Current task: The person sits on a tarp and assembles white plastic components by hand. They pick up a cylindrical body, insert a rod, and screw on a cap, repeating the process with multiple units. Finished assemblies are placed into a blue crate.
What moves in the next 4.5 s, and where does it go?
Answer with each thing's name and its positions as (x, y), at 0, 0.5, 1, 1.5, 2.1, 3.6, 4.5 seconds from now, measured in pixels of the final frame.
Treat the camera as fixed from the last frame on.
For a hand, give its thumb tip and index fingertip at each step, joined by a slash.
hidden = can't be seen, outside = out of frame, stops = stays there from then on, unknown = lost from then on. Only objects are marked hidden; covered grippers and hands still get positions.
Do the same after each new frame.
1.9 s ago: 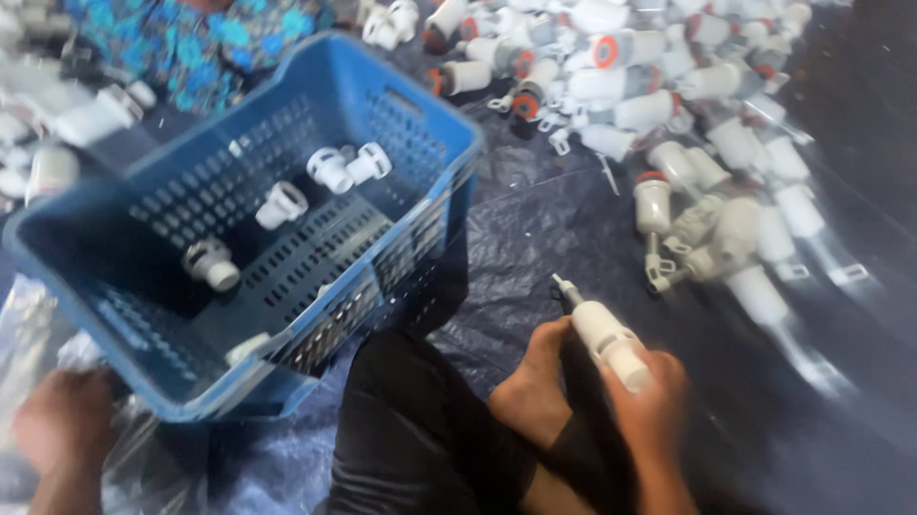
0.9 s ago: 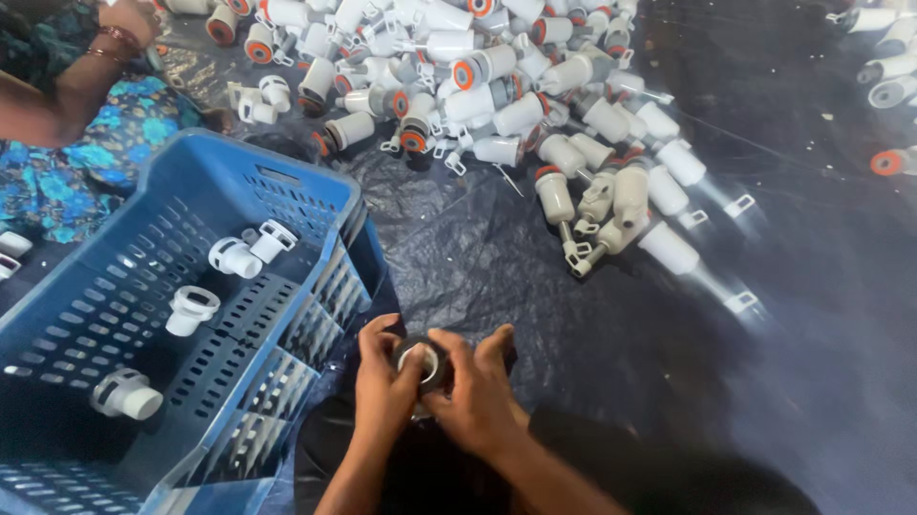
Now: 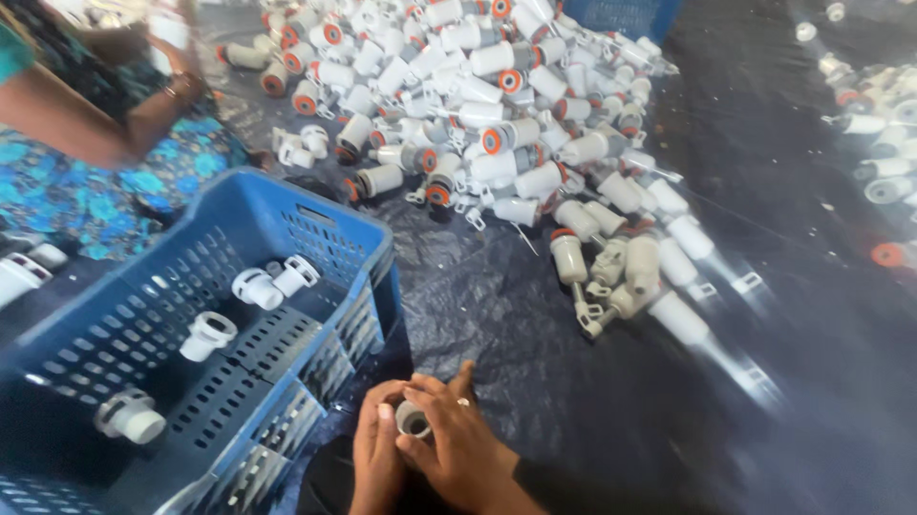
white flush valve assembly with threaded base: (413, 421) (397, 411) (394, 425) (409, 420) (406, 446) (437, 504) outside
left hand: (384, 405)/(404, 387) (376, 414)/(395, 392) (368, 425)/(390, 401) (380, 427)/(393, 405) (378, 435)/(390, 415) outside/(419, 479) outside
right hand: (399, 441)/(408, 390) (383, 436)/(399, 384) (386, 454)/(395, 382) (402, 441)/(412, 380) (431, 439)/(421, 421) outside/(458, 507) (523, 475)/(520, 435)

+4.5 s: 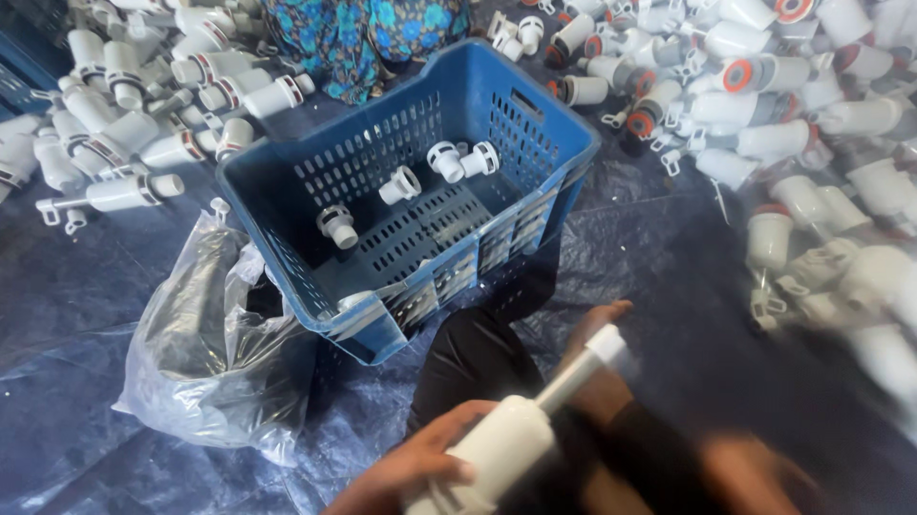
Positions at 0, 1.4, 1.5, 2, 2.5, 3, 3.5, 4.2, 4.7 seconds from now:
white valve body with rod and orange seal: (768, 240) (768, 240) (768, 240) (768, 240) (768, 240) (768, 240) (768, 240) (740, 228) (641, 291)
left hand: (465, 471)/(504, 415) (132, 1)/(160, 22) (244, 110)/(257, 118) (523, 348)/(523, 327) (596, 344)/(606, 330) (595, 335)/(589, 329) (567, 336)/(559, 335) (560, 325)/(552, 327) (549, 296)/(564, 287)
right hand: (617, 422)/(628, 390) (589, 389)/(588, 353) (612, 401)/(608, 364) (620, 412)/(609, 374) (582, 369)/(568, 335) (575, 362)/(559, 327) (695, 450)/(693, 405) (677, 307)/(697, 297) (753, 380)/(753, 366)

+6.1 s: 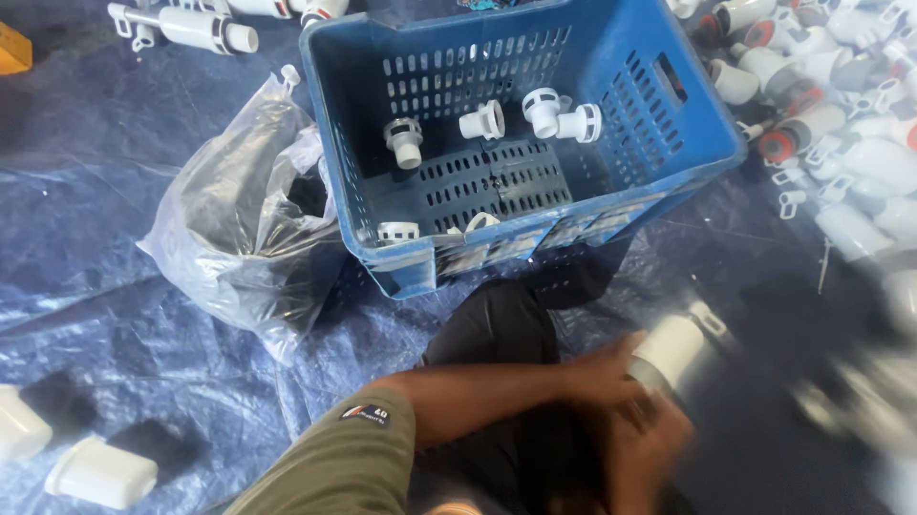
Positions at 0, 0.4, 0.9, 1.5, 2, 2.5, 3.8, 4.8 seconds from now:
white valve body with rod and orange seal: (668, 352) (627, 322) (719, 356) (717, 363) hidden hidden (729, 362) (741, 357)
white slotted threaded base cap: (404, 142) (404, 142) (419, 114) (437, 78) (686, 401) (700, 377) (687, 416) (707, 411)
left hand: (645, 394)/(644, 330) (637, 390)/(626, 358) (451, 140)/(447, 131) (448, 106)/(438, 64) (686, 428)/(708, 408) (722, 442)/(741, 417) (693, 399)/(696, 387) (712, 389)/(696, 368)
right hand: (616, 401)/(630, 389) (617, 397)/(643, 389) (658, 397)/(662, 380) (647, 359)/(645, 343) (596, 339)/(592, 317) (717, 350)/(728, 331) (710, 414)/(719, 405) (726, 411)/(720, 399)

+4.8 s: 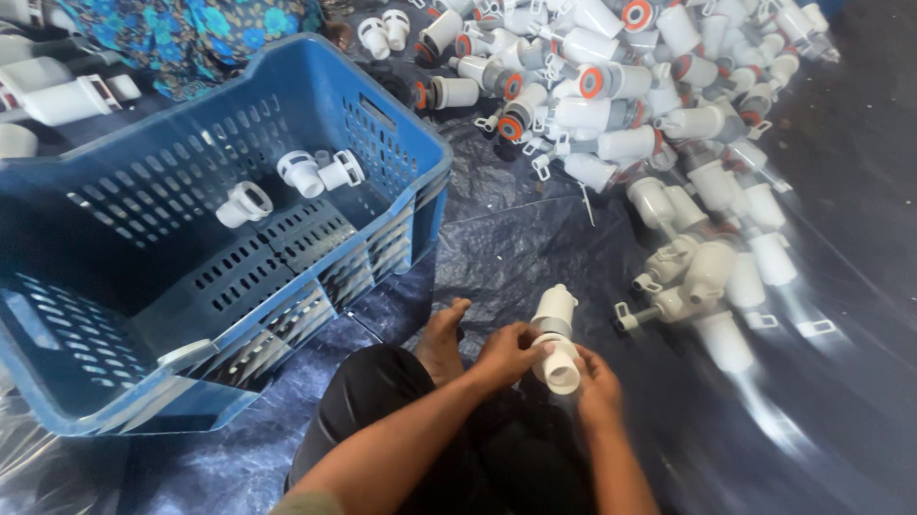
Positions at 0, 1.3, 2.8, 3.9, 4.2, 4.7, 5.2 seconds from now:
white slotted threaded base cap: (559, 366) (545, 384) (561, 372) (559, 369) (547, 378) (556, 370) (551, 378)
left hand: (550, 348)/(537, 335) (549, 343)/(543, 351) (558, 359)/(551, 342) (554, 351)/(548, 334) (559, 364)/(553, 347) (551, 355)/(547, 339) (560, 367)/(550, 350)
right hand: (573, 358)/(568, 349) (556, 363)/(564, 351) (576, 356)/(570, 346) (573, 358)/(571, 347) (555, 362)/(563, 351) (569, 359)/(569, 349) (560, 364)/(564, 352)

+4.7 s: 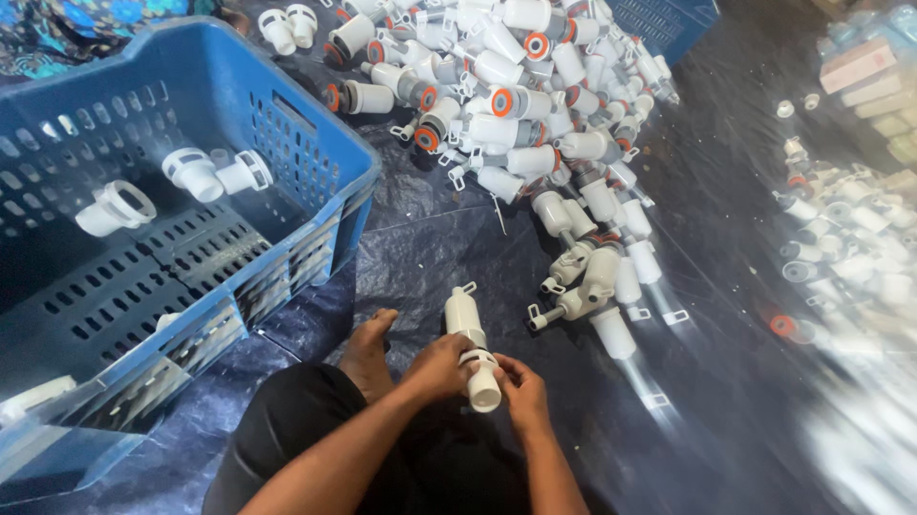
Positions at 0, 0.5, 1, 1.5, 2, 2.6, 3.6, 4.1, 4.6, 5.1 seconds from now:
white valve body with rod and orange seal: (464, 318) (465, 322) (474, 327) (467, 327) (476, 332) (475, 333) (478, 334) (475, 338) (478, 343) (489, 346)
white slotted threaded base cap: (481, 381) (477, 388) (473, 394) (467, 393) (472, 403) (473, 397) (472, 399) (478, 390) (520, 394) (497, 411)
left hand: (478, 366)/(472, 351) (486, 377)/(476, 362) (477, 378)/(476, 365) (472, 380)/(469, 366) (477, 390)/(472, 377) (482, 387)/(477, 370) (481, 378)/(476, 368) (471, 364)/(463, 378) (469, 424)/(466, 387) (491, 407)/(480, 373)
right hand: (492, 368)/(491, 358) (484, 374)/(487, 361) (480, 379)/(481, 366) (479, 377)/(483, 366) (476, 383)/(485, 370) (483, 381)/(486, 369) (478, 377)/(485, 364) (491, 375)/(498, 357) (534, 388)/(531, 374) (512, 405)/(506, 386)

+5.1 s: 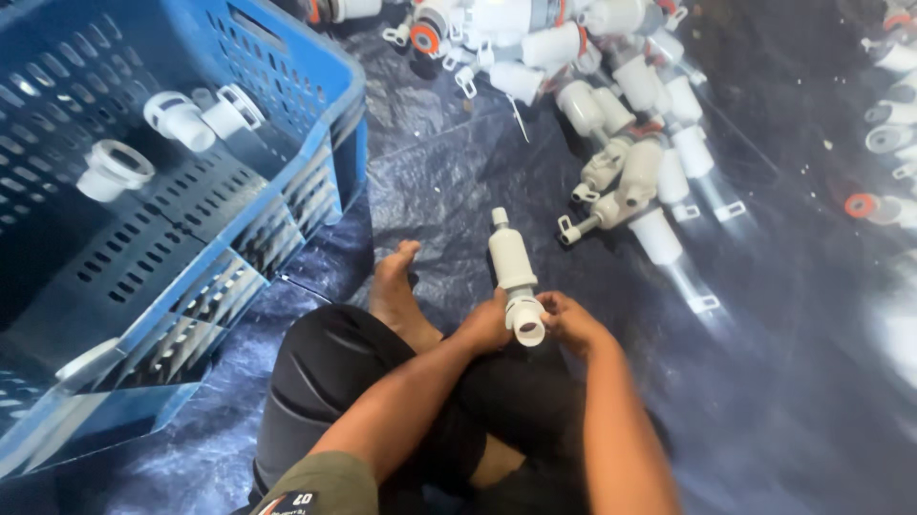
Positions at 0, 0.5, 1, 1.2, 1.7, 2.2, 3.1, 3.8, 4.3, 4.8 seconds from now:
white valve body with rod and orange seal: (512, 260) (519, 230) (501, 234) (506, 236) (505, 236) (507, 238) (514, 245) (514, 241) (513, 243) (510, 247)
white slotted threaded base cap: (526, 322) (549, 279) (549, 280) (538, 279) (528, 284) (517, 290) (513, 294) (520, 288) (512, 301) (509, 313)
left hand: (519, 319)/(505, 288) (519, 286)/(517, 263) (503, 268)/(505, 253) (510, 271)/(519, 262) (516, 275)/(515, 257) (506, 276)/(506, 261) (506, 276)/(505, 267) (510, 278)/(500, 265) (508, 282)/(504, 270) (509, 296)/(507, 282)
right hand: (540, 314)/(533, 298) (558, 280)/(554, 261) (559, 281)/(558, 256) (546, 281)/(546, 262) (543, 278)/(537, 264) (531, 288)/(531, 268) (527, 290)/(523, 273) (534, 277)/(531, 268) (524, 291)/(527, 274) (516, 297)/(519, 282)

